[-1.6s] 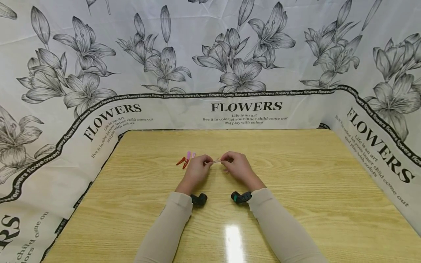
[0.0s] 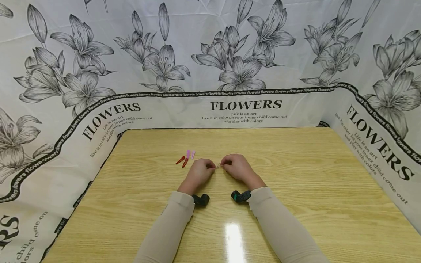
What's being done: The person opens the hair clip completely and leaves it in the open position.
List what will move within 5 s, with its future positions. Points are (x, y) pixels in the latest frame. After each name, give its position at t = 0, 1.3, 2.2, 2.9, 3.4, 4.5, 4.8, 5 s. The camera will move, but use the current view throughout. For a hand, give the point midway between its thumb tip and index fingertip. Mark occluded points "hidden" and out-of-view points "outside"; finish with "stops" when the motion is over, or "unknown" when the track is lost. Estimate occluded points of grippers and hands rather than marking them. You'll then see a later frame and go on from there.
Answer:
pale pink hair clip: (218, 167) (218, 168) (216, 177) (224, 175) stops
left hand: (222, 168) (222, 168) (220, 168) (211, 164) (204, 162) (194, 158) (192, 160) (190, 161)
right hand: (228, 165) (228, 165) (228, 166) (228, 164) (224, 159) (214, 159) (210, 159) (207, 158)

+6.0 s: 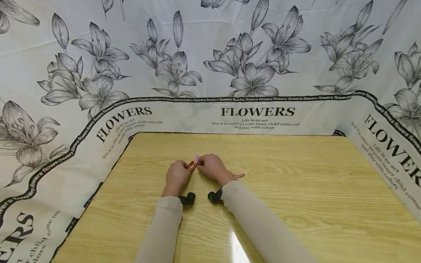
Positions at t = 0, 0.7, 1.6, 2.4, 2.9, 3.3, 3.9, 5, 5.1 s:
red hair clip: (194, 167) (193, 167) (194, 167) (197, 165) (198, 164) (200, 164) (204, 166) (212, 167) (212, 167)
left hand: (197, 170) (197, 171) (196, 172) (200, 167) (202, 165) (203, 165) (207, 166) (215, 168) (215, 168)
right hand: (205, 166) (201, 164) (204, 165) (206, 161) (209, 160) (211, 162) (215, 164) (223, 166) (223, 166)

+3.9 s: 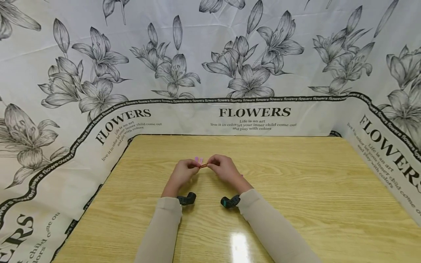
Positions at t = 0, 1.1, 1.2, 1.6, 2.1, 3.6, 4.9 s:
red hair clip: (203, 166) (211, 167) (211, 167) (211, 167) stops
left hand: (206, 167) (214, 168) stops
right hand: (214, 164) (221, 166) (222, 166) (222, 167) stops

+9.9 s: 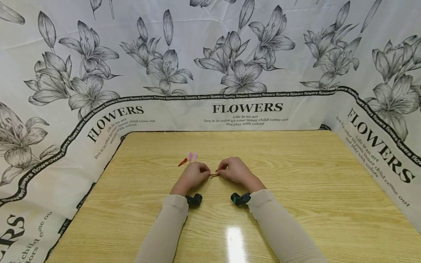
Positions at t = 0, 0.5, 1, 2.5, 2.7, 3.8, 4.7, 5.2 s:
left hand: (217, 172) (215, 168) (208, 166) (186, 163) stops
right hand: (224, 171) (223, 169) (217, 166) (201, 160) (198, 160) (192, 160) stops

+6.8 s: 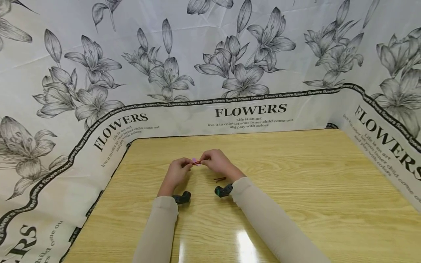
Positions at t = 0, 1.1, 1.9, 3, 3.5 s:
red hair clip: (197, 163) (211, 164) (216, 166) stops
left hand: (199, 163) (214, 165) (219, 167) stops
right hand: (207, 161) (222, 163) (227, 165) stops

